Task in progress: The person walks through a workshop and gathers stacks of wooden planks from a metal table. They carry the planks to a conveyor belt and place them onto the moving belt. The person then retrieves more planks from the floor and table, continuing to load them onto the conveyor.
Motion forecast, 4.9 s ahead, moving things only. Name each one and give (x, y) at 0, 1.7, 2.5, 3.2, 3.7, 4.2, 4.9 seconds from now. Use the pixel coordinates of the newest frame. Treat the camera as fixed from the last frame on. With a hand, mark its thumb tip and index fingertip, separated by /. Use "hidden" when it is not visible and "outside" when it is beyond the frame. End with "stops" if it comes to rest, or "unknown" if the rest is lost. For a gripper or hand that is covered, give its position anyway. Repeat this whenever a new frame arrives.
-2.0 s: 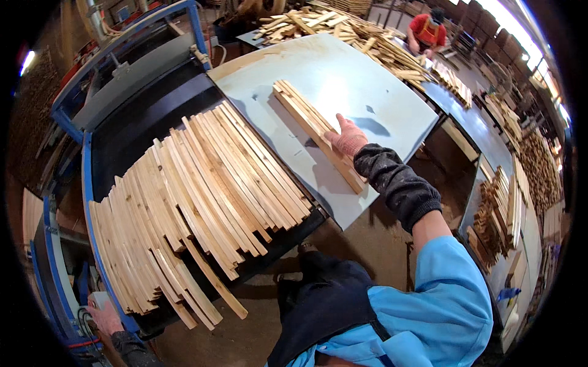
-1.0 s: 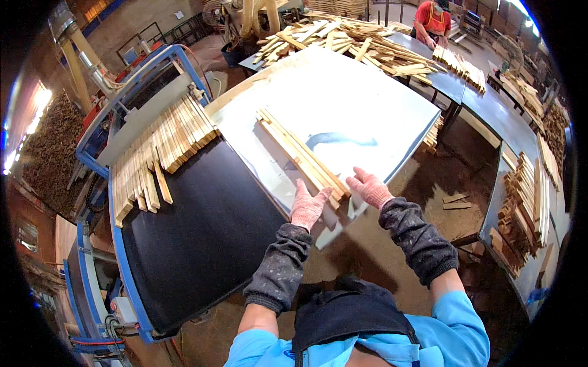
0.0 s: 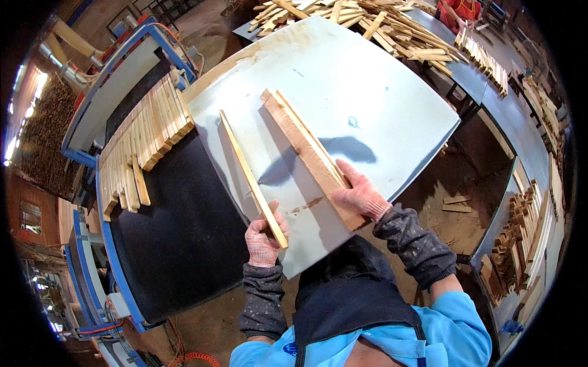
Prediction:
single wooden plank: (252, 179) (383, 79) (373, 71) (380, 74) (382, 73) (382, 72) (407, 61)
small bunch of wooden planks: (314, 158) (437, 92) (418, 106) (420, 104) (417, 102) (420, 104) hidden
left hand: (262, 223)/(275, 204) (399, 107)/(393, 111) (400, 106)/(390, 114) (397, 101)/(386, 112) (398, 100)/(387, 109) (398, 101)/(387, 109) (417, 90)/(407, 96)
right hand: (333, 195)/(340, 161) (452, 130)/(451, 117) (437, 131)/(434, 123) (438, 131)/(428, 128) (434, 130)/(431, 120) (426, 124)/(427, 124) (428, 133)/(430, 130)

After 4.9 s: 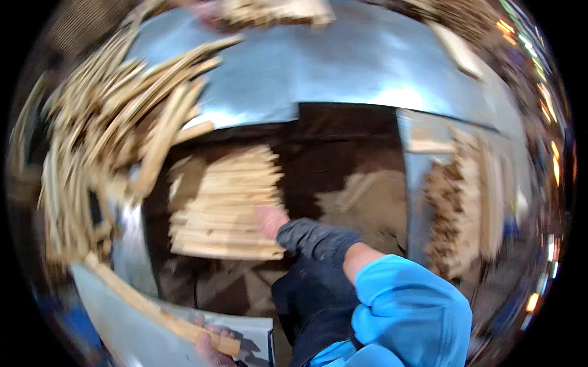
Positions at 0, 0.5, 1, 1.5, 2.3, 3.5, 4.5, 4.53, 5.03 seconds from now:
single wooden plank: (154, 312) (346, 146) (476, 194) (483, 196) (487, 191) (487, 191) hidden hidden hidden
left hand: (203, 335)/(200, 318) (319, 254)/(311, 236) (464, 228)/(459, 212) (483, 209)/(480, 203) (488, 215)/(484, 210) (317, 123)/(315, 124) (275, 33)/(259, 37) (273, 33)/(258, 36) (270, 33)/(263, 34)
right hand: (256, 226)/(256, 210) (357, 231)/(357, 210) (474, 215)/(474, 214) (503, 203)/(508, 202) (502, 208)/(501, 212) (407, 95)/(410, 92) (330, 28)/(334, 22) (328, 26)/(332, 19) (322, 20)/(325, 16)

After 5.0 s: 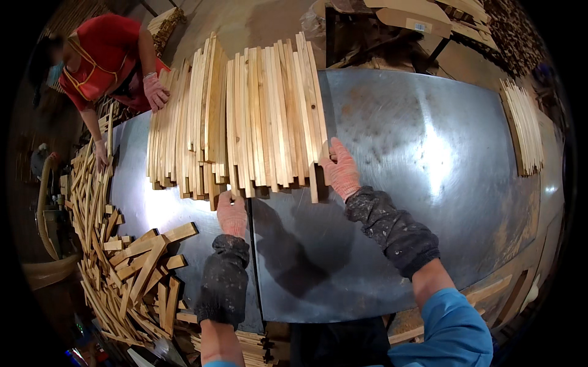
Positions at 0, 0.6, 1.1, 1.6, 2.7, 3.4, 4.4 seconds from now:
large bundle of wooden planks: (274, 119) (278, 115) (326, 217) (328, 278) (330, 266) (332, 280) outside
left hand: (240, 198)/(232, 192) (245, 195)/(234, 177) (292, 291)/(286, 269) (291, 327)/(290, 305) (294, 284)/(267, 260) (301, 296)/(283, 272) outside
right hand: (323, 158)/(333, 140) (314, 147)/(323, 140) (360, 248)/(369, 238) (364, 286)/(371, 278) (379, 265)/(397, 247) (361, 283)/(377, 262) outside

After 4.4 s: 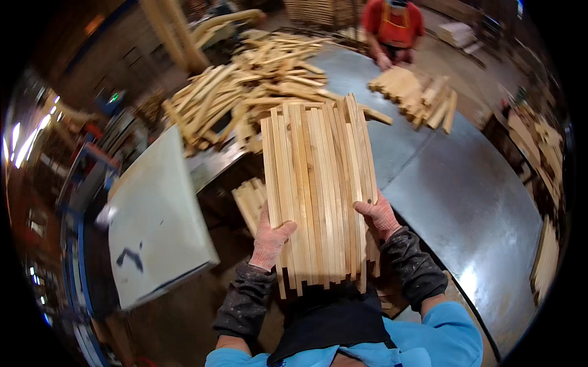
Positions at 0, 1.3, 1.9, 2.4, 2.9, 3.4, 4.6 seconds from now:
large bundle of wooden planks: (318, 193) (131, 253) (123, 252) (123, 251) (123, 251) (117, 252) (133, 253)
left hand: (294, 224)/(276, 199) (119, 257)/(121, 259) (117, 265)/(116, 256) (119, 264)/(118, 254) (120, 264)/(119, 255) (116, 265)/(115, 256) (118, 270)/(115, 259)
right hand: (356, 205)/(359, 185) (134, 244)/(151, 237) (138, 296)/(128, 274) (137, 289)/(128, 274) (135, 292)/(124, 275) (120, 277)/(120, 261) (138, 222)/(148, 205)

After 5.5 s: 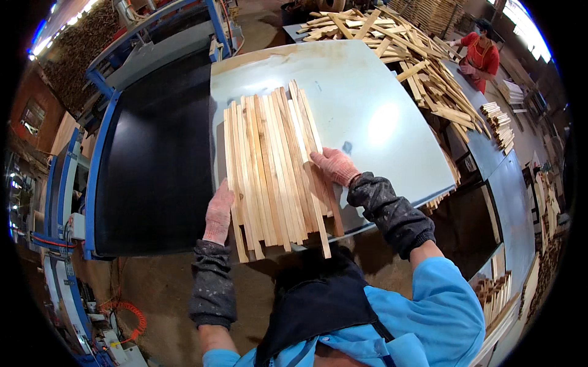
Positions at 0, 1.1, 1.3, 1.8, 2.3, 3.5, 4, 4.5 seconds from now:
large bundle of wooden planks: (276, 170) (213, 169) (213, 167) (206, 160) (214, 135) (195, 143) stops
left hand: (235, 191)/(236, 177) (160, 185)/(174, 181) (158, 182)/(170, 178) (151, 201)/(151, 194) (219, 236)/(225, 229) (340, 315)/(339, 315) (357, 350)/(361, 344) (361, 339)/(361, 338)
right hand: (313, 152)/(319, 156) (243, 153)/(248, 151) (241, 150)/(247, 150) (233, 147)/(239, 148) (242, 121)/(242, 121) (241, 257)/(229, 250) (281, 318)/(280, 317) (313, 280)/(304, 279)

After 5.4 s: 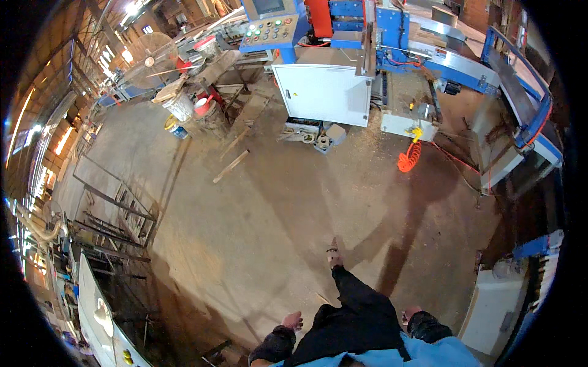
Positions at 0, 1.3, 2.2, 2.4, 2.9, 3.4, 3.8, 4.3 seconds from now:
left hand: (301, 313)/(301, 315) (199, 152)/(200, 153) (231, 74)/(233, 73) (240, 48)/(243, 50) (241, 22)/(243, 23) (226, 18)/(227, 17) (228, 27)/(231, 22) (230, 24)/(232, 20)
right hand: (400, 321)/(404, 320) (252, 128)/(256, 130) (269, 80)/(270, 80) (271, 71)/(270, 73) (256, 19)/(258, 19) (266, 12)/(266, 12) (245, 20)/(251, 16) (245, 20)/(249, 14)

